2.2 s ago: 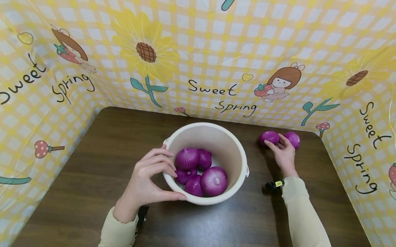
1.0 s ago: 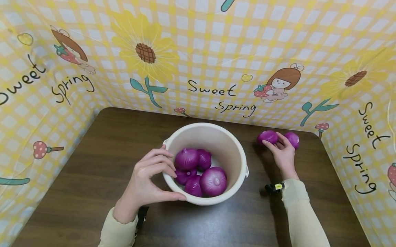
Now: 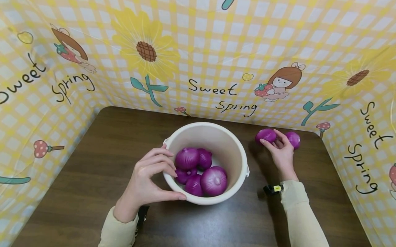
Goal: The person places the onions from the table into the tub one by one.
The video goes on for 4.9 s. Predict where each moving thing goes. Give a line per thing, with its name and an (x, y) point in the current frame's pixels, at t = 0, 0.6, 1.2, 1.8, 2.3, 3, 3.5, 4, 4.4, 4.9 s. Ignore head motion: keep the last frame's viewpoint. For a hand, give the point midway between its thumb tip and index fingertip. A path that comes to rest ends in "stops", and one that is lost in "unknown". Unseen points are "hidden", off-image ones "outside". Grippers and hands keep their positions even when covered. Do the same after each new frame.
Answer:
purple onion: (266, 137) (265, 137) (265, 135) (265, 130) (264, 129) (263, 127) (263, 127) (261, 127) (259, 128) (256, 130)
right hand: (260, 134) (259, 133) (259, 131) (260, 128) (259, 126) (258, 126) (258, 126) (256, 127) (255, 128) (252, 129)

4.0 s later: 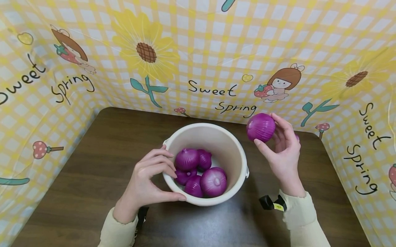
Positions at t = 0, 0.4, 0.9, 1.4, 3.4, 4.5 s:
purple onion: (261, 128) (259, 129) (256, 130) (252, 131) (234, 140) (214, 158)
right hand: (256, 128) (255, 129) (252, 130) (247, 131) (227, 141) (226, 143)

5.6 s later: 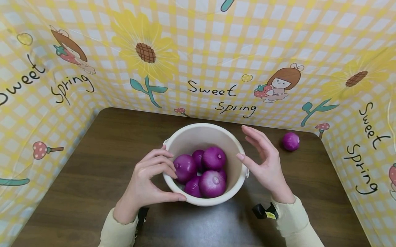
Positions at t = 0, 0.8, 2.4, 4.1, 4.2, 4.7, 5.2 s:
right hand: (234, 142) (240, 142) (260, 139) (284, 141) (285, 141) (288, 141) (289, 138)

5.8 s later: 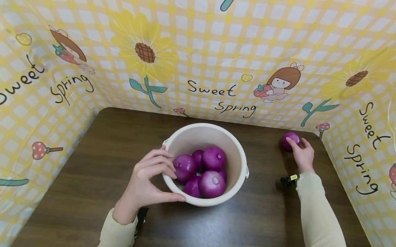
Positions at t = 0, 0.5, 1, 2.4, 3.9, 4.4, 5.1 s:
purple onion: (290, 141) (290, 141) (291, 141) (286, 139) (272, 135) (270, 133) (266, 130)
right hand: (288, 137) (287, 137) (287, 137) (282, 134) (268, 131) (266, 128) (262, 126)

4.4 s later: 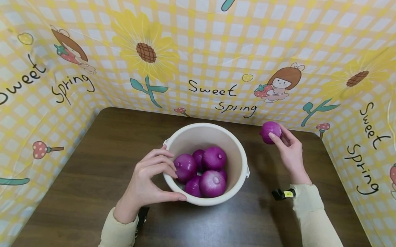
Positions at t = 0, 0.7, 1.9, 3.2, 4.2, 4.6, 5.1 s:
purple onion: (270, 133) (266, 130) (259, 129) (249, 130) (228, 136) (221, 136) (208, 160)
right hand: (267, 128) (262, 126) (255, 124) (246, 127) (225, 134) (219, 133) (215, 133)

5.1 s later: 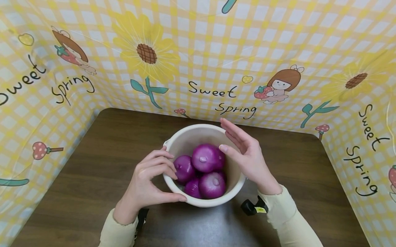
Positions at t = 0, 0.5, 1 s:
right hand: (215, 134) (217, 134) (228, 131)

